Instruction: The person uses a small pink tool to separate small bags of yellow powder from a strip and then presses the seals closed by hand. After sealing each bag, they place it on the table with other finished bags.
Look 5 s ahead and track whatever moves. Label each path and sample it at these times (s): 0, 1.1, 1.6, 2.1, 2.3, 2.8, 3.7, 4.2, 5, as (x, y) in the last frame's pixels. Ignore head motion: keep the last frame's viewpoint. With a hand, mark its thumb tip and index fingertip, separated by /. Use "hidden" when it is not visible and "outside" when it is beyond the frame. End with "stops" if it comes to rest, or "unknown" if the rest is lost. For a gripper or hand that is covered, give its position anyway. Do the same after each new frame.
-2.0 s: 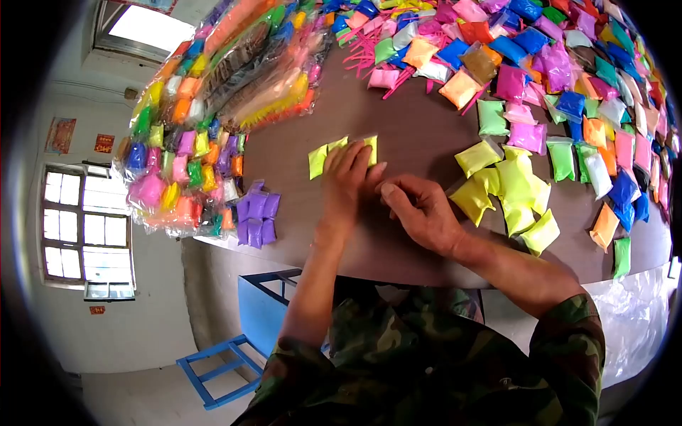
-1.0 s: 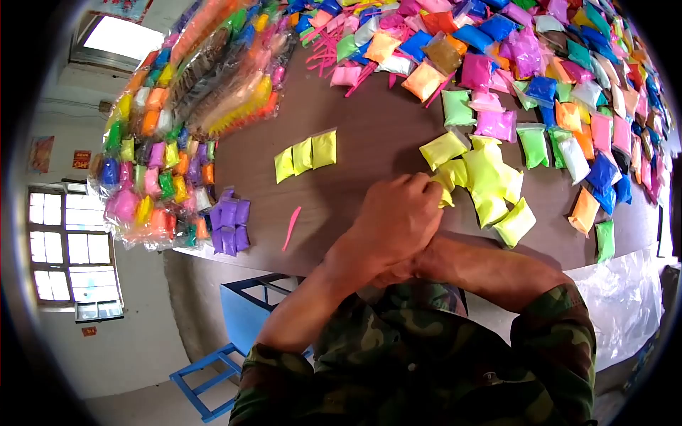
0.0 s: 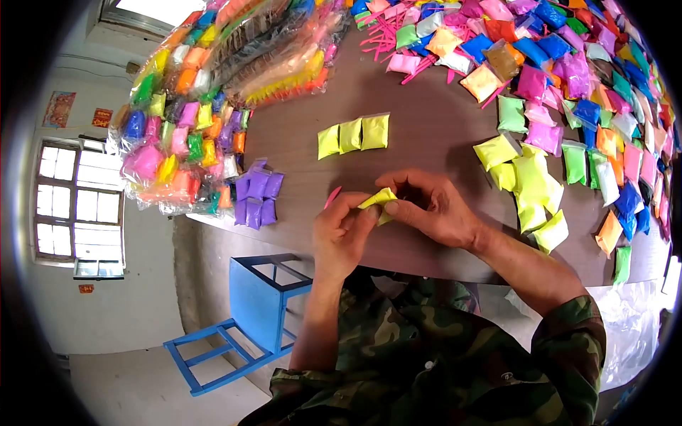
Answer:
small yellow bag: (380, 202) (380, 205) (376, 202) (373, 205) (368, 222) (373, 205) (381, 206) (379, 203) (386, 206)
left hand: (375, 211)/(373, 200) (325, 193)/(339, 202) (322, 203)/(353, 224) (282, 239)/(295, 230) (316, 228)/(349, 225) (371, 208)/(367, 191) (380, 202)/(386, 196) (381, 206)/(384, 197) (378, 208)/(383, 204)
right hand: (389, 203)/(383, 196) (390, 204)/(387, 198) (392, 203)/(384, 192) (395, 208)/(384, 195) (390, 230)/(375, 223) (389, 203)/(386, 203) (390, 196)/(390, 198) (389, 197)/(390, 198) (390, 203)/(392, 203)

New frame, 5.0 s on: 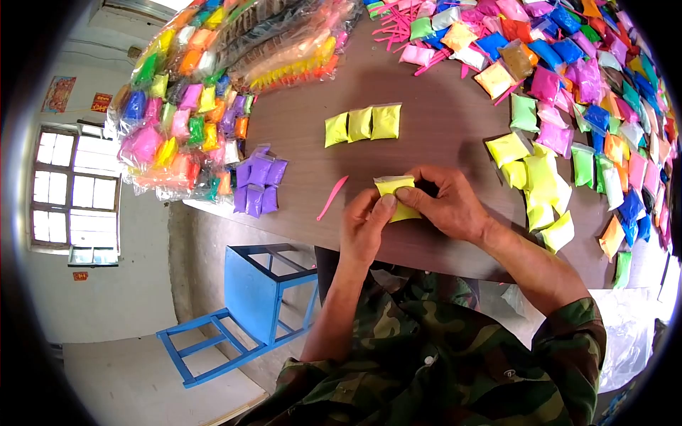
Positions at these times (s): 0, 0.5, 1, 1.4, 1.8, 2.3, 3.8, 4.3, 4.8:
left hand: (388, 199)/(393, 195) (379, 194)/(385, 189) (394, 201)/(398, 188) (395, 201)/(398, 191) (405, 202)/(402, 183) (402, 205)/(400, 189) (394, 200)/(396, 187) stops
right hand: (402, 194)/(403, 195) (403, 191)/(399, 192) (405, 188)/(401, 192) (406, 180)/(402, 183) (403, 188)/(403, 190) stops

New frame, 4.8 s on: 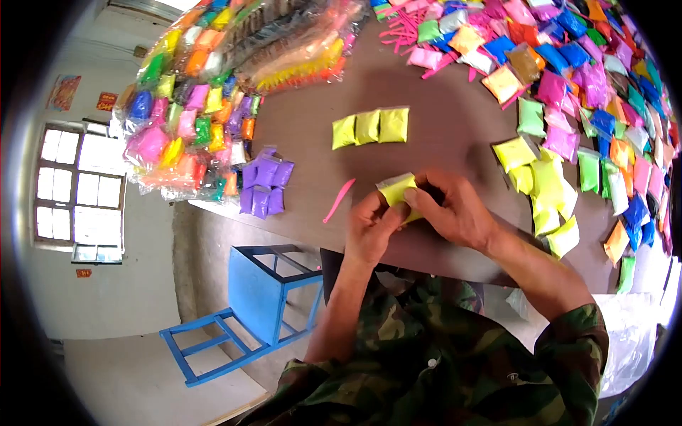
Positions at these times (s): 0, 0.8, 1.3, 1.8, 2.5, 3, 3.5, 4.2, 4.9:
small yellow bag: (399, 195) (411, 203) (410, 200) (409, 202) (410, 195) (412, 203) (413, 205) (414, 211) (400, 209)
left hand: (402, 202)/(405, 190) (397, 198)/(405, 198) (405, 209)/(411, 198) (416, 220)/(416, 200) (411, 206)/(416, 197) (407, 206)/(415, 193) (405, 201)/(407, 206) (400, 200)/(403, 199) (390, 196)/(393, 191)
right hand: (411, 194)/(414, 196) (415, 188)/(417, 193) (419, 189)/(419, 193) (418, 196)/(420, 193) (418, 194)/(417, 193) (416, 192)/(415, 192) (418, 192)/(419, 192) (414, 191)/(412, 192) (407, 208)/(409, 200)

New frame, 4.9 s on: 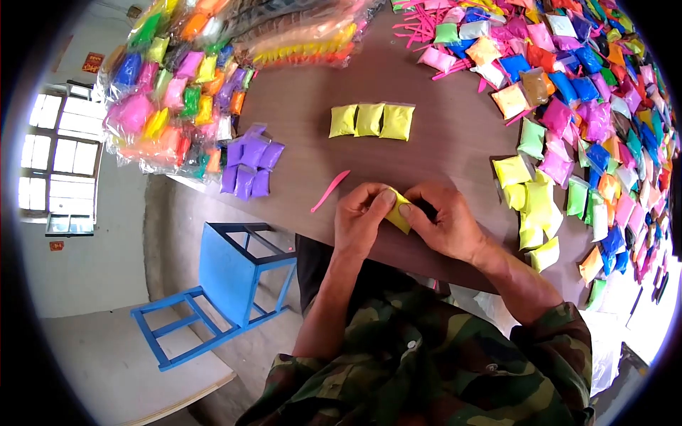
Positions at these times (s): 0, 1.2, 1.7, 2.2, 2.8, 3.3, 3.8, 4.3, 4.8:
small yellow bag: (397, 210) (399, 204) (402, 200) (401, 194) (402, 196) (402, 196) (402, 197) (403, 201) (405, 195)
right hand: (406, 211)/(409, 203) (410, 210)/(410, 202) (410, 206)/(410, 199) (407, 204)/(407, 194) (413, 200)/(412, 195) (410, 203)/(413, 199) (412, 202)/(414, 198) (413, 199)/(412, 196) (417, 195)/(413, 194)

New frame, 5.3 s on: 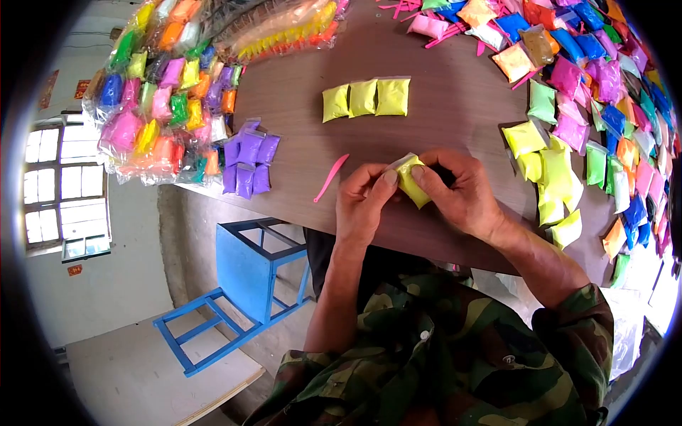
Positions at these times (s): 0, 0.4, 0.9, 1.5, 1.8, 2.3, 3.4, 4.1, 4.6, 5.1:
small yellow bag: (411, 180) (414, 185) (418, 192) (418, 197) (416, 199) (413, 200) (401, 201) (404, 200) (411, 209) (422, 209)
pink plastic tool: (331, 177) (331, 177) (331, 177) (331, 177) (331, 177) (331, 177) (380, 182) (378, 161) (382, 194) (396, 204)
left hand: (389, 173)/(396, 167) (390, 176)/(399, 171) (396, 184)/(404, 180) (398, 180)/(406, 187) (396, 184)/(403, 185) (372, 174)/(388, 182) (358, 196)/(358, 190) (364, 180)/(365, 179) (365, 197)/(369, 193) (375, 205)/(380, 201)
right hand: (418, 173)/(415, 173) (421, 171)/(416, 171) (420, 177)/(416, 177) (418, 176)/(418, 180) (416, 178)/(418, 180) (414, 179)/(414, 183) (406, 213)/(401, 195) (410, 210)/(405, 194) (406, 214)/(412, 196) (418, 215)/(422, 201)

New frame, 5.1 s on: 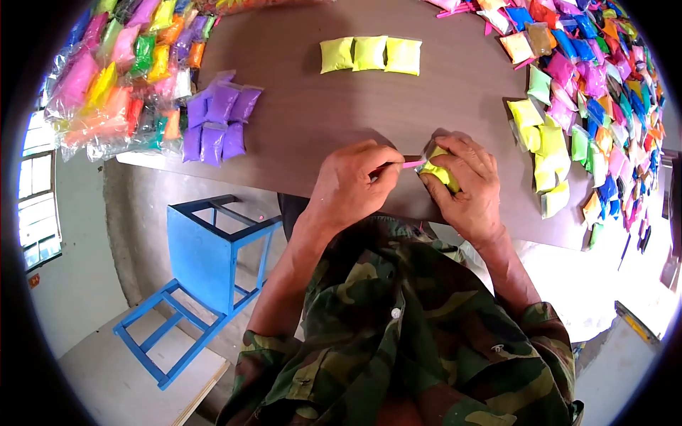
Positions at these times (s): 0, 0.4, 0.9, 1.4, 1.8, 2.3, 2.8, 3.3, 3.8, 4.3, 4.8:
small yellow bag: (438, 170) (441, 170) (441, 166) (443, 160) (454, 173) (450, 195) (449, 200) stops
pink plastic tool: (405, 165) (404, 161) (408, 164) (423, 166) (431, 175) (419, 187) (423, 199) stops
left hand: (389, 164)/(395, 160) (390, 160)/(395, 155) (397, 167)/(398, 159) (414, 167)/(424, 155) (415, 178)/(424, 164) (405, 189)/(408, 183) (413, 201)/(415, 195) (418, 197)/(421, 190) (414, 198)/(416, 193) stops
right hand: (432, 177)/(439, 162) (432, 178)/(438, 164) (435, 178)/(441, 162) (440, 177)/(453, 156) (440, 178)/(448, 160) (458, 186)/(452, 178) (450, 193)/(442, 187) (448, 195)/(439, 190) stops

